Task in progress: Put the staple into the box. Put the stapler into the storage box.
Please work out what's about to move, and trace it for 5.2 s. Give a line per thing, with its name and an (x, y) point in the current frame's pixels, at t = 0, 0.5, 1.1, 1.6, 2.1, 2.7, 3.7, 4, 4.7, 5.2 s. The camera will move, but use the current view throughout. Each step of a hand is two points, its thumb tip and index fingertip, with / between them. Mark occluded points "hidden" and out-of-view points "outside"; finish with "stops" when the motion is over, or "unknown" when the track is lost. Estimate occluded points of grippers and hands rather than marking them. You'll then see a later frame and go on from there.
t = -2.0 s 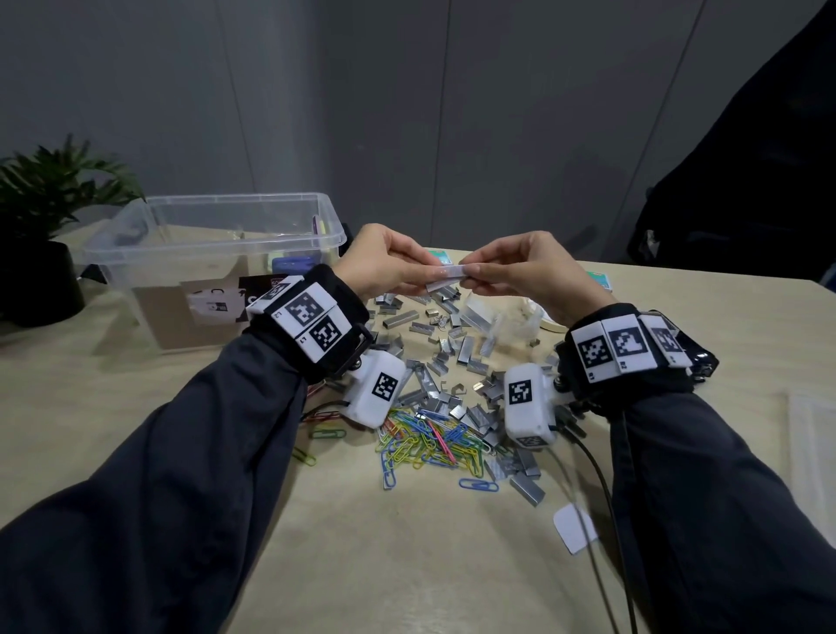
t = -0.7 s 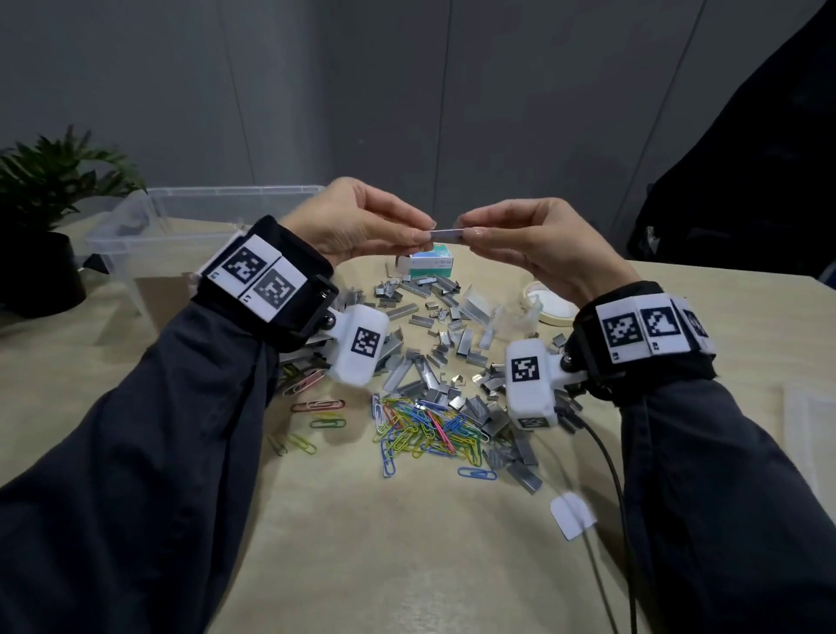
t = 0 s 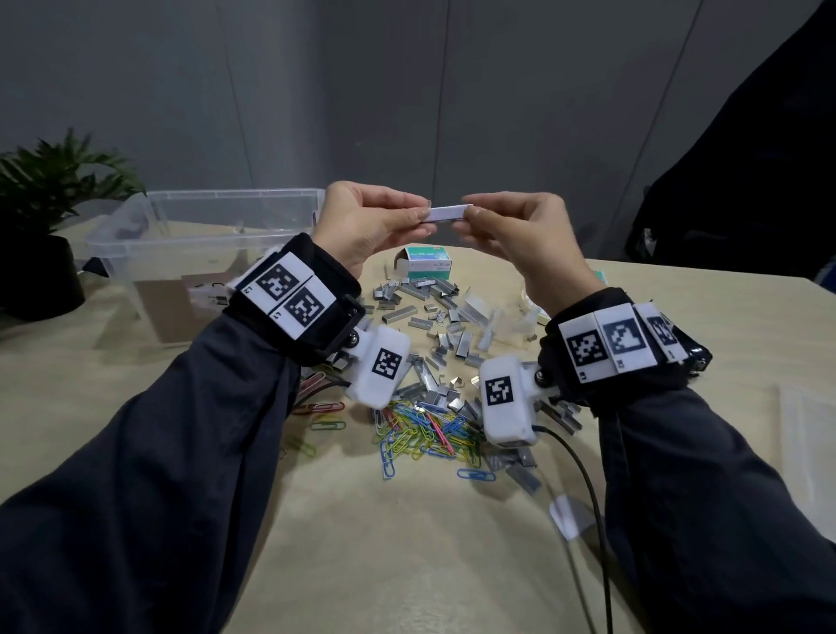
silver staple strip: (447, 213) (486, 205) (634, 280) (631, 311) (634, 312) hidden hidden hidden hidden hidden
black stapler: (694, 353) (694, 353) (694, 353) (694, 353) (694, 353) (677, 338) (699, 322) (723, 209) (304, 110) (267, 142)
left hand: (426, 219)/(425, 212) (475, 210)/(468, 205) (620, 280)/(602, 275) (629, 331)/(616, 309) (630, 332)/(616, 312) (603, 298)/(576, 301) (516, 270)/(513, 269) (470, 194)/(459, 204) (287, 79)/(305, 121) (233, 172)/(241, 214)
right hand: (472, 213)/(468, 204) (501, 210)/(505, 192) (661, 256)/(666, 262) (646, 292)/(658, 294) (657, 301)/(661, 300) (667, 359)/(666, 358) (701, 309)/(725, 325) (725, 197)/(723, 208) (354, 106)/(360, 105) (291, 147)/(305, 126)

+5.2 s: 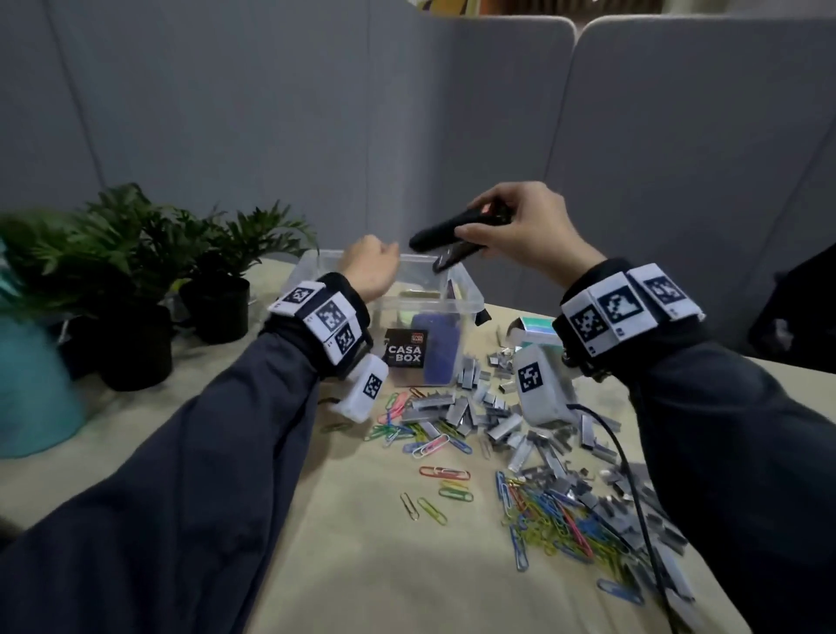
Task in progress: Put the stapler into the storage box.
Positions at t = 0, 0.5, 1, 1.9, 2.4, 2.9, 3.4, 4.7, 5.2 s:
black stapler: (458, 234) (420, 265) (416, 272) (414, 269) (411, 268) (410, 266) hidden (420, 264) (414, 267)
left hand: (396, 243)/(394, 278) (390, 225)/(392, 277) (413, 271)/(416, 271) (415, 267)/(414, 252) (413, 263)/(412, 247) (413, 263)/(411, 250) (438, 293)/(426, 292) (437, 273)/(429, 260) (424, 239)/(409, 268)
right hand: (456, 230)/(467, 212) (419, 281)/(404, 259) (411, 293)/(441, 266) (423, 298)/(452, 276) (414, 284)/(428, 267) (419, 280)/(455, 272) (464, 256)/(508, 251) (451, 238)/(486, 250) (461, 243)/(498, 257)

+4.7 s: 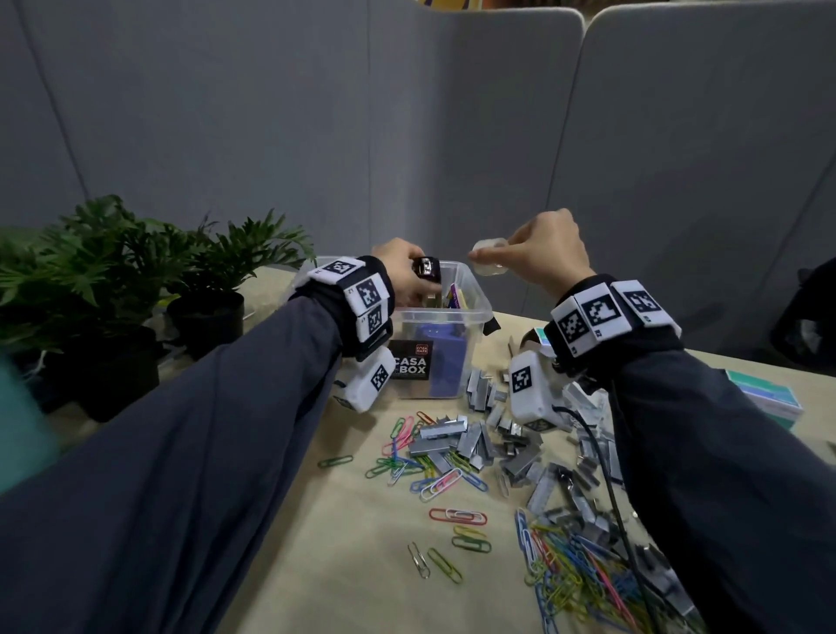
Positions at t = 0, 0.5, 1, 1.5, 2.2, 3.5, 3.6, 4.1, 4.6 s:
black stapler: (426, 277) (420, 279) (446, 297) stops
small clear tape roll: (489, 256) (493, 261) (489, 266) (441, 271) (443, 292) (447, 291) (451, 287) (450, 291) hidden
left hand: (445, 285)/(436, 271) (430, 247)/(415, 279) (432, 317)/(430, 304) (404, 279)/(405, 292) (417, 244)/(398, 283) (427, 243)/(411, 282) (427, 243)/(412, 279) (430, 228)/(435, 305) (429, 223)/(449, 295)
right hand: (460, 248)/(499, 259) (471, 253)/(512, 267) (471, 258)/(509, 279) (429, 277)/(454, 275) (444, 286)/(446, 287) (447, 271)/(445, 265) (455, 262)/(453, 253) (449, 282)/(454, 268) (450, 278)/(464, 261)

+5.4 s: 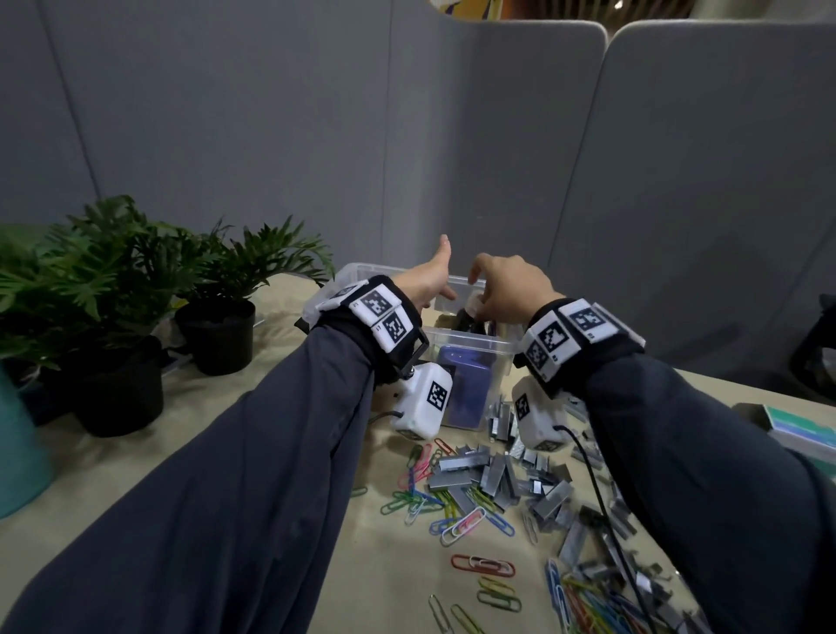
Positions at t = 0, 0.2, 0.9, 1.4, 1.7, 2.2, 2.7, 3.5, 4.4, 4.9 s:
small clear tape roll: hidden hidden (437, 286) (440, 298) (438, 300) (446, 291) (449, 310) hidden hidden hidden
left hand: (449, 247)/(452, 302) (437, 280)/(434, 283) (441, 269)/(426, 273) (441, 283)/(435, 292) (439, 288)/(433, 290) (449, 261)/(417, 271) (426, 240)/(414, 269) (442, 226)/(451, 268) (543, 332)/(483, 337) (544, 332)/(484, 341)
right hand: (481, 301)/(472, 280) (470, 299)/(463, 288) (466, 263)/(466, 265) (483, 286)/(473, 284) (486, 292)/(491, 280) (455, 303)/(446, 281) (439, 320)/(455, 309) (477, 272)/(468, 276) (580, 375)/(577, 372) (616, 468)/(610, 415)

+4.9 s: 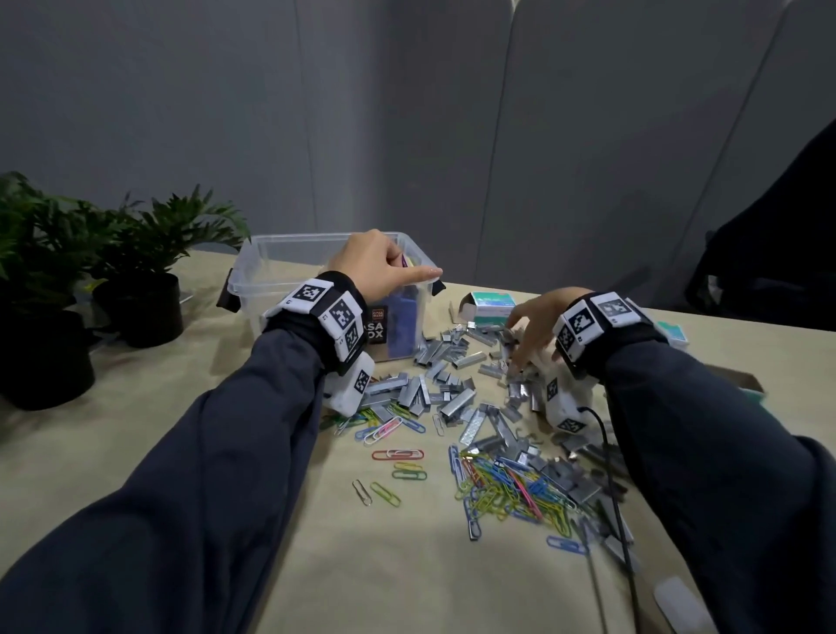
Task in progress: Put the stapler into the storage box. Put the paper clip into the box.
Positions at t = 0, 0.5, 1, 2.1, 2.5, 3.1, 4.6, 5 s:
small clear hinged plastic box: hidden (547, 352) (504, 318) (461, 330) (469, 334) (547, 365) (543, 378) (546, 377)
bunch of colored paper clips: (494, 484) (494, 484) (494, 484) (494, 484) (494, 484) (494, 484) (528, 367) (526, 391)
left hand: (441, 268)/(391, 282) (479, 251)/(461, 264) (510, 325)/(494, 298) (430, 280)/(440, 294) (442, 289)/(448, 302) (490, 390)/(483, 385) (513, 374)/(514, 359) (509, 392)/(525, 384)
right hand: (513, 376)/(513, 339) (542, 316)/(546, 316) (519, 286)/(516, 291) (532, 384)/(502, 359) (554, 383)/(577, 392) (573, 357)/(572, 357) (559, 362)/(572, 369) (559, 364)/(569, 367)

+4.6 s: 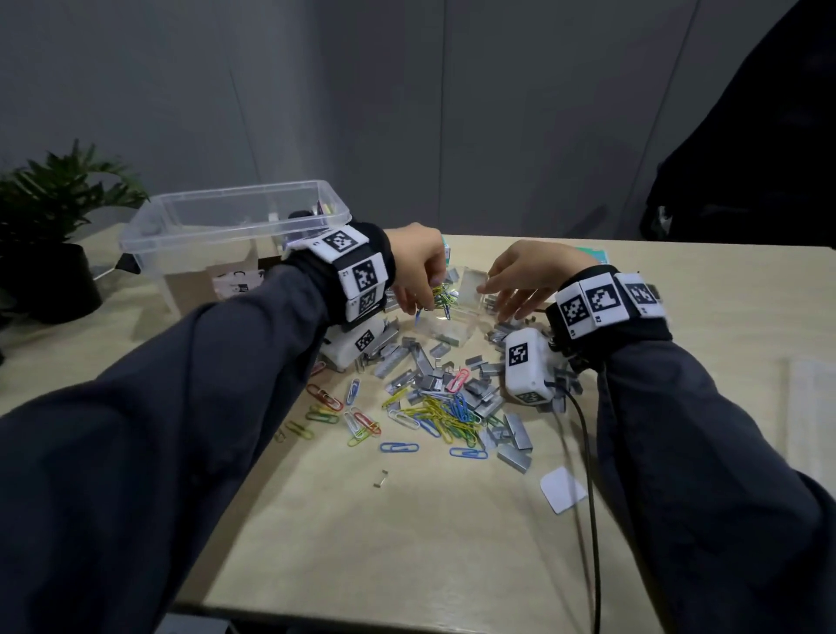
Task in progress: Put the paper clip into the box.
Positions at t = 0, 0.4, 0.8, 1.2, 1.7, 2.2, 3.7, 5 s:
small clear hinged plastic box: (457, 307) (459, 306) (471, 291) (453, 296) (451, 309) (443, 312) stops
bunch of colored paper clips: (444, 299) (448, 324) (445, 327) (443, 330) stops
bunch of mostly yellow paper clips: (440, 416) (440, 416) (440, 416) (458, 420) (442, 312) (439, 329) hidden hidden
red paper clips: (324, 397) (324, 397) (324, 397) (324, 397) (324, 397) (324, 397) (337, 386) (441, 317)
left hand: (431, 307)/(427, 292) (429, 326)/(448, 318) (440, 390)/(448, 377) (425, 422)/(439, 412) (451, 293)/(453, 291) (407, 299)/(417, 290) (257, 361)/(259, 346) (422, 317)/(434, 303)
right hand: (479, 292)/(492, 298) (478, 294)/(488, 297) (481, 293)/(485, 293) (477, 294)/(485, 292) (478, 295)/(480, 295) (475, 280)/(479, 261) (356, 381)/(346, 379) (461, 346)/(468, 339)

